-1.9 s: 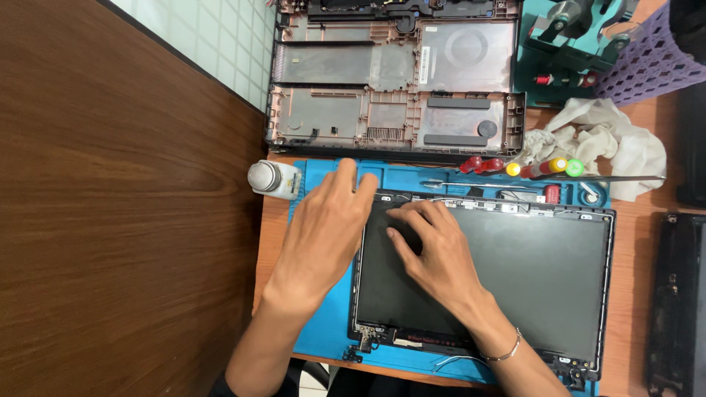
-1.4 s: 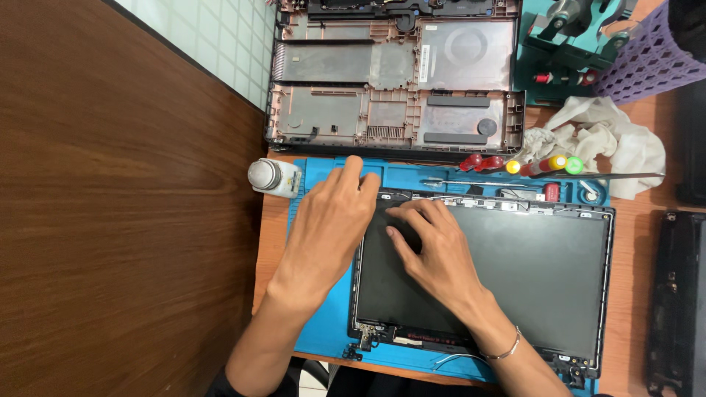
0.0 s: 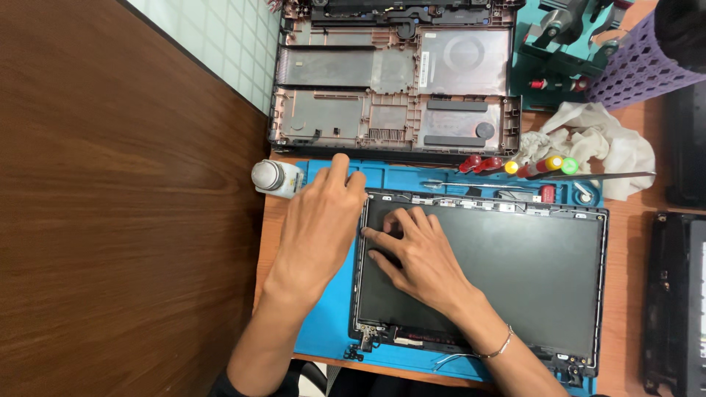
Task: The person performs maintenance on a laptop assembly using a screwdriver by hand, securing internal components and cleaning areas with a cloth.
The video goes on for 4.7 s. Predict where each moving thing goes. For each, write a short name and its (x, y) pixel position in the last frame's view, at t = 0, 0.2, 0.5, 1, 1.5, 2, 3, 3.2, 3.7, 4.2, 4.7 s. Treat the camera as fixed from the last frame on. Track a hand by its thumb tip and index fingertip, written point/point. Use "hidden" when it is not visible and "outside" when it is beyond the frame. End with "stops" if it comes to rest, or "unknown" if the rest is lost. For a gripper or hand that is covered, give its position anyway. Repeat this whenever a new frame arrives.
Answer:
small screwdriver with neon green handle: hidden hidden (323, 201) (286, 220) (283, 224) (280, 222) (283, 224) (286, 230) (294, 241) (289, 255) (295, 269)
left hand: (355, 194)/(350, 191) (354, 195)/(346, 192) (327, 201)/(314, 202) (284, 223)/(279, 216) (279, 229)/(274, 226) (279, 227)/(271, 225) (280, 230)/(274, 229) (283, 234)/(277, 234) (290, 244)/(284, 244) (280, 259)/(277, 260) (288, 274)/(282, 272)
right hand: (374, 257)/(366, 232) (374, 257)/(365, 232) (372, 256)/(366, 232) (333, 252)/(323, 209) (321, 245)/(307, 210) (338, 233)/(329, 199) (343, 226)/(340, 206) (343, 229)/(340, 209) (331, 243)/(330, 229) (337, 243)/(328, 227) (336, 264)/(337, 250)

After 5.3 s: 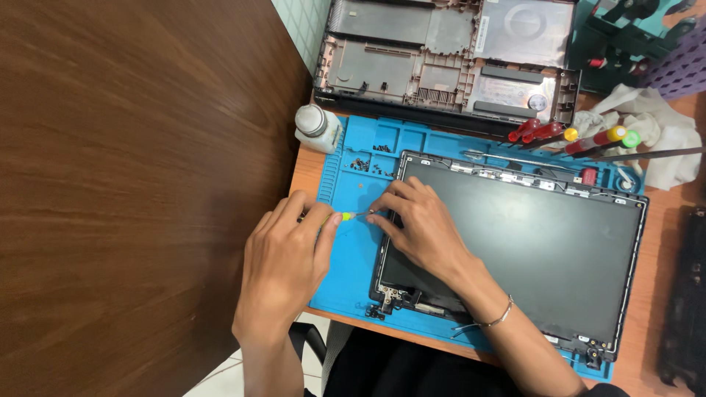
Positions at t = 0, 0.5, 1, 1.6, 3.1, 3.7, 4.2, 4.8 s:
small screwdriver with neon green handle: (345, 216) (349, 226) (357, 242) (374, 270) (377, 301) (375, 299) (381, 299) (383, 299)
left hand: (338, 219)/(330, 219) (345, 230)/(337, 231) (352, 246)/(342, 246) (372, 274)/(360, 272) (376, 306)/(363, 305) (374, 306)/(363, 304) (381, 309)/(368, 307) (381, 309)/(369, 305)
right hand: (372, 223)/(376, 212) (374, 229)/(381, 219) (377, 244)/(386, 226) (388, 263)/(392, 249) (406, 288)/(398, 277) (414, 285)/(400, 282) (399, 290)/(399, 279) (403, 289)/(402, 275)

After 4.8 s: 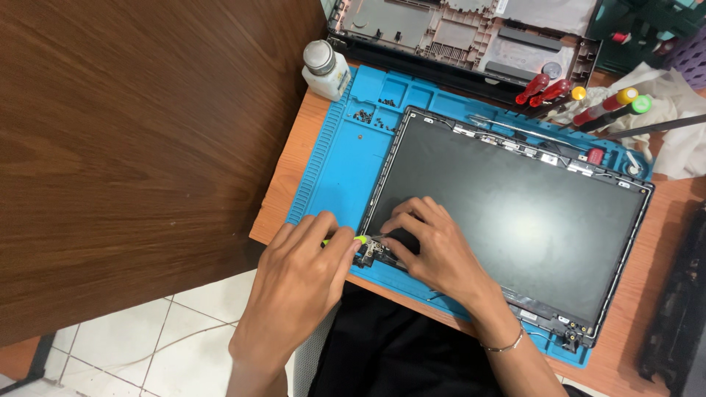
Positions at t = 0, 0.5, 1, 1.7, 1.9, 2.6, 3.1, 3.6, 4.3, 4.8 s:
left hand: (356, 248)/(346, 243) (359, 249)/(350, 242) (360, 248)/(349, 245) (361, 246)/(350, 241) (361, 245)/(350, 241) (349, 247)/(339, 243) (352, 244)/(341, 242) (360, 242)/(341, 249) (333, 248)/(345, 238) (336, 256)/(350, 243)
right hand: (387, 246)/(388, 233) (383, 246)/(391, 233) (383, 246)/(391, 231) (386, 242)/(389, 229) (385, 244)/(389, 231) (388, 246)/(388, 230) (387, 247)/(388, 231) (388, 248)/(383, 239) (391, 257)/(383, 250) (392, 258)/(382, 247)

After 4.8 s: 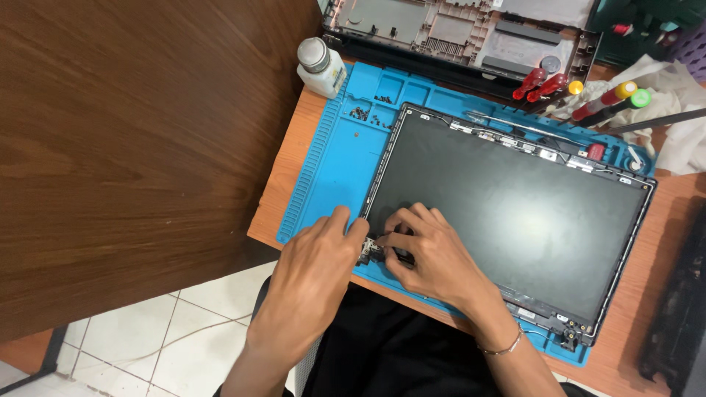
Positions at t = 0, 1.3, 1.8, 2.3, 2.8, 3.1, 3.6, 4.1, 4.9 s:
left hand: (334, 255)/(348, 242) (349, 245)/(342, 248) (348, 250)/(351, 253) (344, 252)/(351, 247) (356, 240)/(337, 249) (343, 261)/(354, 249) (358, 263)/(369, 250) (342, 256)/(351, 244) (350, 254)/(350, 249)

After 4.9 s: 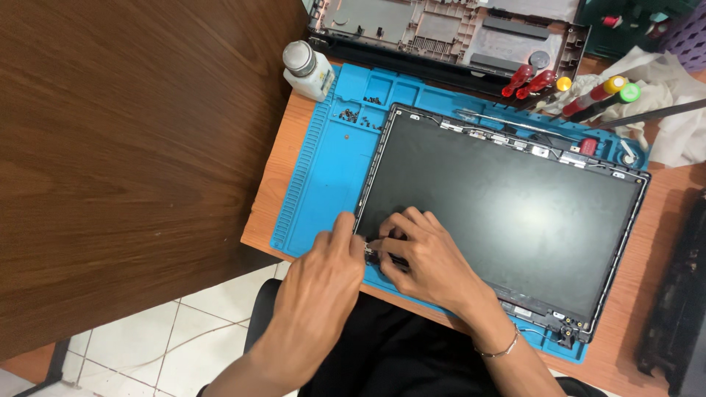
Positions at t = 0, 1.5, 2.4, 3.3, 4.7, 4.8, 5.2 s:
small screwdriver with neon green handle: hidden hidden hidden hidden (327, 175) (332, 191) (342, 211)
left hand: (342, 261)/(343, 256) (357, 252)/(329, 259) (335, 253)/(334, 261) (333, 255)/(332, 256) (313, 185)/(309, 187) (314, 199)/(315, 196) (328, 219)/(328, 211)
right hand: (386, 259)/(376, 252) (386, 261)/(379, 254) (387, 265)/(383, 258) (381, 271)/(374, 257) (397, 213)/(396, 185) (397, 211)/(399, 183) (391, 222)/(392, 210)

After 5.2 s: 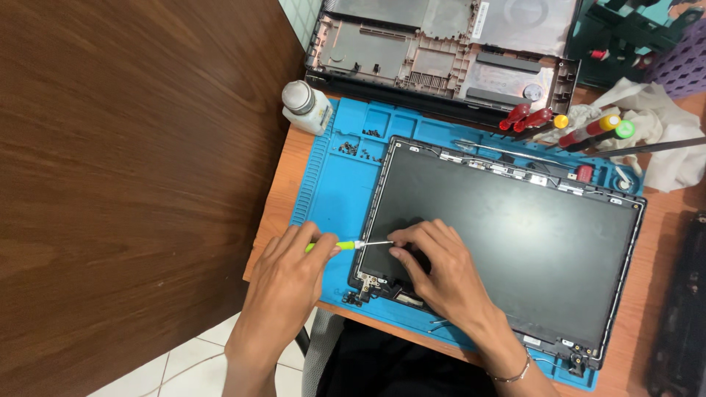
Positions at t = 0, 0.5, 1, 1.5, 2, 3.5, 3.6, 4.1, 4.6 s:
small screwdriver with neon green handle: (345, 245) (349, 246) (351, 249) (352, 256) (344, 283) hidden hidden hidden hidden
left hand: (332, 254)/(331, 245) (336, 254)/(331, 250) (339, 258)/(337, 252) (347, 269)/(344, 249) (343, 292)/(328, 295) (345, 305)/(354, 299) (363, 296)/(346, 293) (350, 296)/(350, 293) (364, 294)/(345, 297)
right hand: (394, 253)/(394, 241) (395, 252)/(398, 242) (398, 252)/(398, 243) (396, 254)/(396, 246) (388, 273)/(382, 260) (390, 290)/(397, 285) stops

